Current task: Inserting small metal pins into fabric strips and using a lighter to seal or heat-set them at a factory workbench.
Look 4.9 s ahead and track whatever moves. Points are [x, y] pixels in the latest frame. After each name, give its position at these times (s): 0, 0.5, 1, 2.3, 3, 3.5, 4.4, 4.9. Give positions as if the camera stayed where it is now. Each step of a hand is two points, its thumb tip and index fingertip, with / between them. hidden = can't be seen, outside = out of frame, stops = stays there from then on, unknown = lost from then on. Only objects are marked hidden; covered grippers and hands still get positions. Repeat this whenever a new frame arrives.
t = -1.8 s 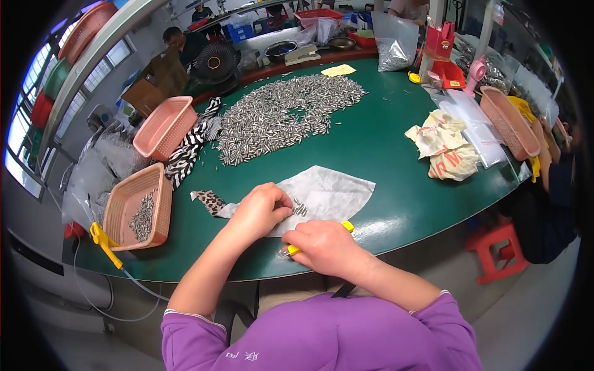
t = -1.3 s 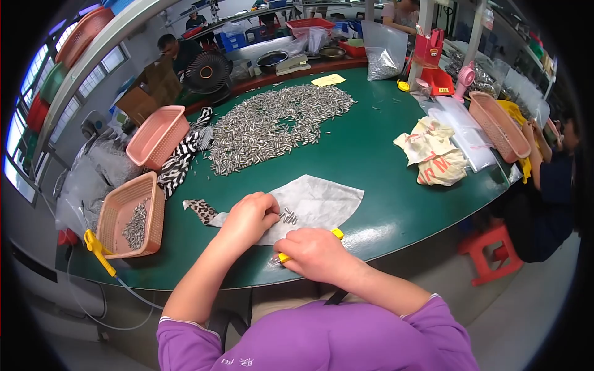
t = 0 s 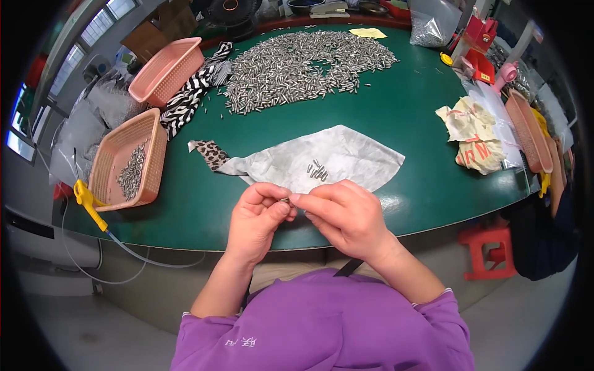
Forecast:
left hand: [281, 204]/[279, 193] [287, 208]/[280, 200] [286, 209]/[279, 204] [288, 209]/[284, 204] stops

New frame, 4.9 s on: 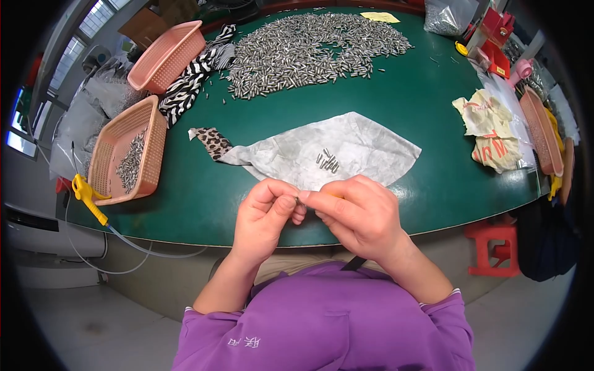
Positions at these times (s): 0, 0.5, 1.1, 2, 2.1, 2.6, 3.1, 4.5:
small metal pin: [297, 198] [309, 208] [297, 198] [291, 197] [287, 197] hidden hidden [296, 198]
left hand: [287, 195]/[294, 198] [297, 202]/[299, 203] [291, 198]/[294, 198] [283, 195]/[285, 193] [282, 195]/[284, 192] [273, 191]/[274, 195] [261, 186]/[264, 188] [294, 200]/[297, 200]
right hand: [322, 207]/[308, 194] [322, 206]/[309, 191] [322, 206]/[308, 193] [317, 208]/[306, 192] [318, 209]/[304, 192] [308, 213]/[295, 194] [301, 210]/[292, 193] [322, 207]/[306, 192]

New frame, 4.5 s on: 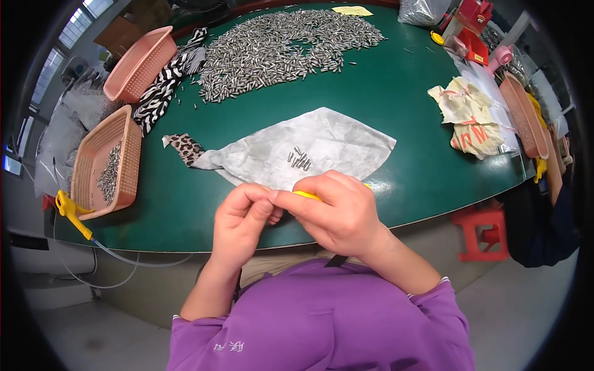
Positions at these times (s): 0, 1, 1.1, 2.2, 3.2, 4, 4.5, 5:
yellow utility knife: [317, 197] [318, 197] [319, 197] [320, 196] [332, 203] [363, 194] [363, 190] [333, 204]
small metal pin: hidden hidden hidden hidden hidden hidden [277, 164] [281, 199]
left hand: [268, 201]/[271, 201] [272, 206]/[264, 197] [272, 206]/[264, 198] [269, 206]/[260, 196] [113, 161]/[114, 160] [283, 157]/[282, 151] [273, 165]/[271, 159] [276, 207]/[269, 197]
right hand: [297, 207]/[279, 193] [300, 208]/[280, 194] [300, 208]/[280, 193] [302, 204]/[282, 189] [303, 202]/[304, 197] [331, 188]/[338, 181] [330, 192]/[333, 174] [308, 210]/[296, 195]

